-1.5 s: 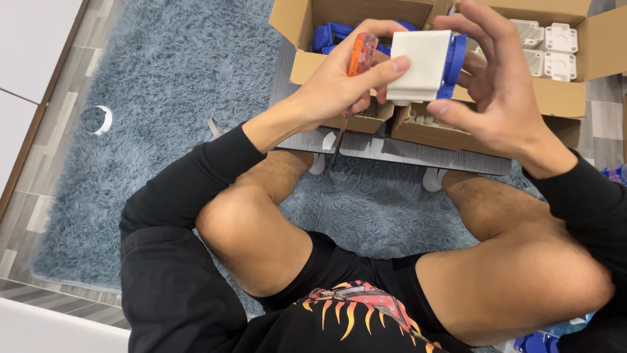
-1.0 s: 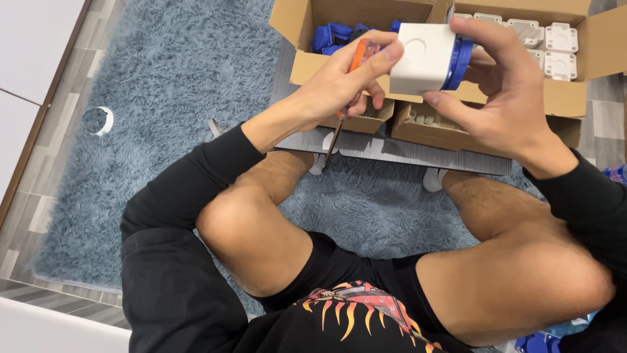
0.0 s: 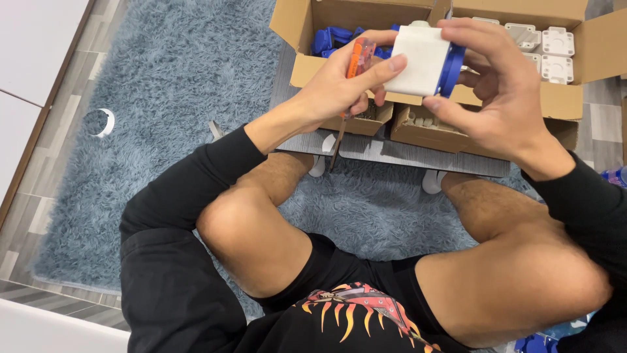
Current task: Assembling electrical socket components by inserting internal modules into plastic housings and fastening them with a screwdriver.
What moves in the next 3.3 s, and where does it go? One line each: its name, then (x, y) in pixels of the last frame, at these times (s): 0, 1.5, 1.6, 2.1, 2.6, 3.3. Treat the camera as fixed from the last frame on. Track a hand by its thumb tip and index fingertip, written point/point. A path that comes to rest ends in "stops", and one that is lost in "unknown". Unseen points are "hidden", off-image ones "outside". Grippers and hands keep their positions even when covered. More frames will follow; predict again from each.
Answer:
assembled white and blue socket: (423, 62) (437, 64) (433, 62) (427, 67) (419, 69) (435, 70)
left hand: (399, 62)/(404, 38) (405, 80)/(409, 25) (400, 67)/(407, 30) (407, 77)/(409, 32) (402, 60)/(409, 51) (411, 96)/(407, 35)
right hand: (426, 97)/(444, 36) (452, 74)/(453, 27) (446, 81)/(455, 27) (434, 86)/(445, 27) (422, 102)/(438, 44) (437, 100)/(445, 40)

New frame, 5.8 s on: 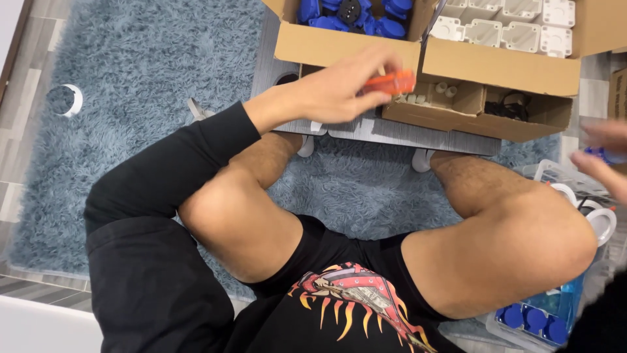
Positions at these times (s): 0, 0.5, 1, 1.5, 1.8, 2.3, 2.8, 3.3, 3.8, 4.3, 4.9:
orange-handled screwdriver: (380, 85) (357, 134) (286, 115) (285, 111) (281, 111) (334, 121) stops
blue socket module with black core: hidden hidden hidden hidden hidden (396, 37) (372, 37) (378, 47) (381, 48) (376, 44) (362, 28)
left hand: (388, 95)/(395, 82) (343, 133)/(359, 129) (363, 131)/(366, 123) (355, 124)/(374, 123) (360, 130)/(368, 129) (376, 7)/outside (383, 23)/(381, 24) (388, 33)/(386, 36) (391, 34)/(393, 23) (384, 28)/(386, 18) (363, 12)/(370, 4)
right hand: (570, 158)/(583, 123) (393, 32)/(398, 20) (399, 6)/(391, 9) (389, 12)/(383, 11) outside/(387, 1) (416, 60)/(402, 12) (410, 100)/(408, 102) (407, 96)/(408, 111) (404, 94)/(428, 117) (403, 90)/(429, 114) (419, 103)/(425, 95)

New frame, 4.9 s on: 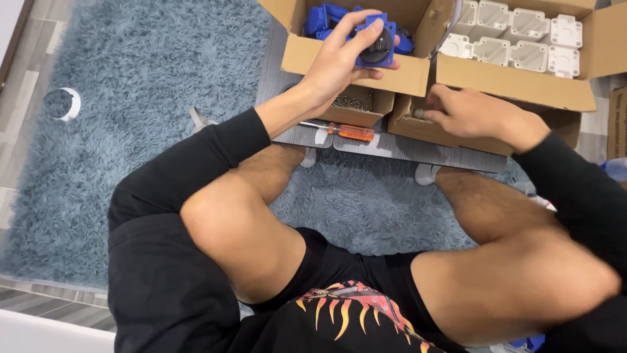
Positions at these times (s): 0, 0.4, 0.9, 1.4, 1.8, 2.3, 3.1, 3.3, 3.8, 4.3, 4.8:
blue socket module with black core: (375, 41) (381, 44) (387, 48) (387, 49) (387, 50) (386, 50) (400, 54) (400, 54) (405, 57) (406, 55) (408, 52)
black rubber gasket: hidden hidden hidden hidden hidden hidden (460, 64) (451, 55) (457, 37) (431, 46) (413, 48)
left hand: (378, 26)/(383, 18) (384, 38)/(385, 19) (393, 42)/(393, 25) (394, 43)/(392, 26) (393, 43)/(393, 27) (392, 43)/(392, 27) (397, 39)/(404, 31) (398, 41)/(406, 29) (399, 38)/(416, 27) (394, 27)/(416, 23) (400, 30)/(419, 18)
right hand: (427, 115)/(432, 107) (472, 124)/(479, 137) (498, 124)/(516, 137) (488, 112)/(483, 111) (491, 113)/(478, 106) (511, 111)/(498, 113) (483, 52)/(485, 45) (480, 40)/(480, 36) (481, 29)/(497, 24) (454, 54)/(467, 50) (430, 67)/(436, 66)

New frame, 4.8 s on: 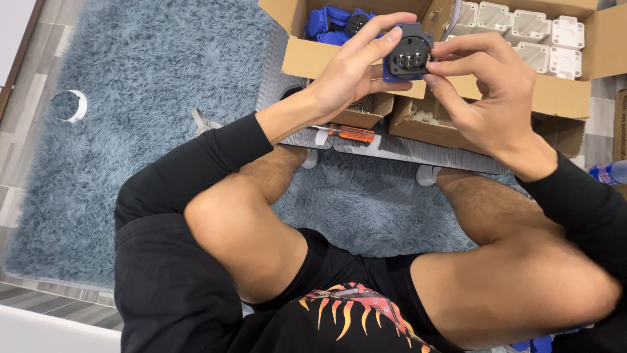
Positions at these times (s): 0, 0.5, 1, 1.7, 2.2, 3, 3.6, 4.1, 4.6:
blue socket module with black core: (406, 56) (405, 56) (407, 52) (420, 59) (438, 47) (438, 55) (436, 51) (433, 59) (435, 68)
black rubber gasket: (410, 52) (409, 52) (410, 48) (421, 56) (441, 43) (439, 51) (437, 49) (435, 62) (436, 71)
left hand: (397, 34)/(416, 22) (395, 40)/(416, 21) (394, 35)/(414, 16) (403, 38)/(412, 41) (422, 63)/(421, 45) (414, 67)/(418, 70) (421, 74)/(415, 28) (417, 86)/(423, 46) (422, 83)/(424, 63)
right hand: (428, 70)/(434, 69) (427, 66)/(431, 64) (433, 69)/(428, 74) (428, 83)/(442, 72) (445, 74)/(460, 65) (452, 76)/(465, 68) (443, 80)/(463, 68) (463, 47)/(465, 38) (460, 56)/(466, 50)

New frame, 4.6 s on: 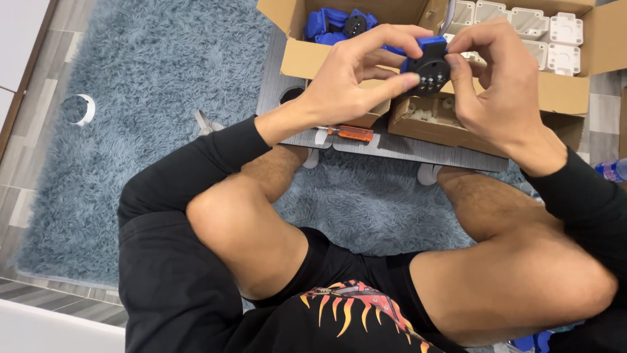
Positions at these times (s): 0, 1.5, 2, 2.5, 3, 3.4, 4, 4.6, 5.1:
blue socket module with black core: (427, 66) (404, 60) (397, 53) (397, 54) (418, 85) (422, 92) (417, 94) (413, 95) (396, 81)
black rubber gasket: (429, 69) (405, 60) (404, 53) hidden hidden hidden hidden hidden hidden
white plastic housing: hidden hidden hidden hidden (449, 76) (453, 76) (435, 70) (419, 68) (398, 61)
left hand: (414, 80)/(415, 60) (400, 82)/(400, 32) (400, 75)/(398, 30) (409, 80)/(413, 25) (417, 100)/(432, 55) (424, 114)/(440, 67) (422, 127)/(435, 72) (416, 98)/(422, 37) (404, 78)/(395, 63)

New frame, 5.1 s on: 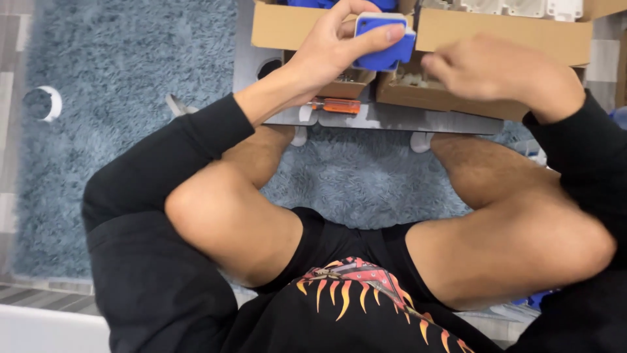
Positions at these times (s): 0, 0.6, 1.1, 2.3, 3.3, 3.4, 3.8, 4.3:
blue socket module with black core: (383, 44) (376, 38) (370, 36) (356, 23) (379, 46) (378, 53) (368, 86) (344, 64)
white plastic housing: (384, 20) (375, 15) (368, 12) (370, 22) (379, 10) (379, 16) (374, 52) (352, 51)
small white cable gland: hidden hidden hidden (399, 26) (415, 30) (414, 35) hidden hidden
left hand: (391, 40)/(381, 22) (389, 21)/(380, 20) (383, 21)/(375, 15) (375, 4)/(372, 0) (412, 65)/outside (413, 74)/outside (398, 101)/(388, 26) (365, 64)/(364, 32)
right hand: (426, 58)/(438, 84) (407, 76)/(428, 95) (402, 78)/(404, 85) (400, 39)/(404, 15) (418, 22)/(410, 29) (419, 20)/(406, 36) (386, 32)/(387, 62) (349, 132)/(344, 109)

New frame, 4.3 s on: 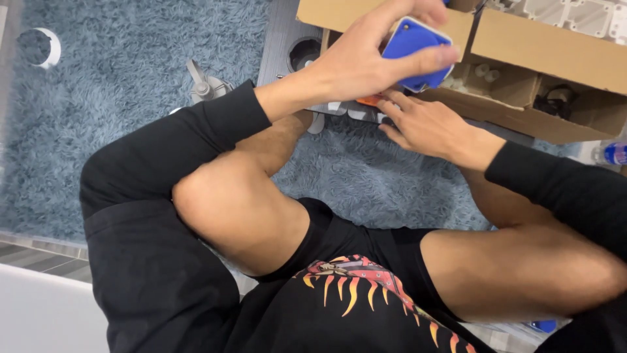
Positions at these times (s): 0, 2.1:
orange-handled screwdriver: (367, 100) (494, 37)
blue socket module with black core: (417, 55) (395, 110)
white plastic housing: (431, 41) (399, 118)
left hand: (448, 59)/(446, 22) (383, 129)/(413, 95)
right hand: (382, 126)/(380, 101) (526, 34)/(508, 45)

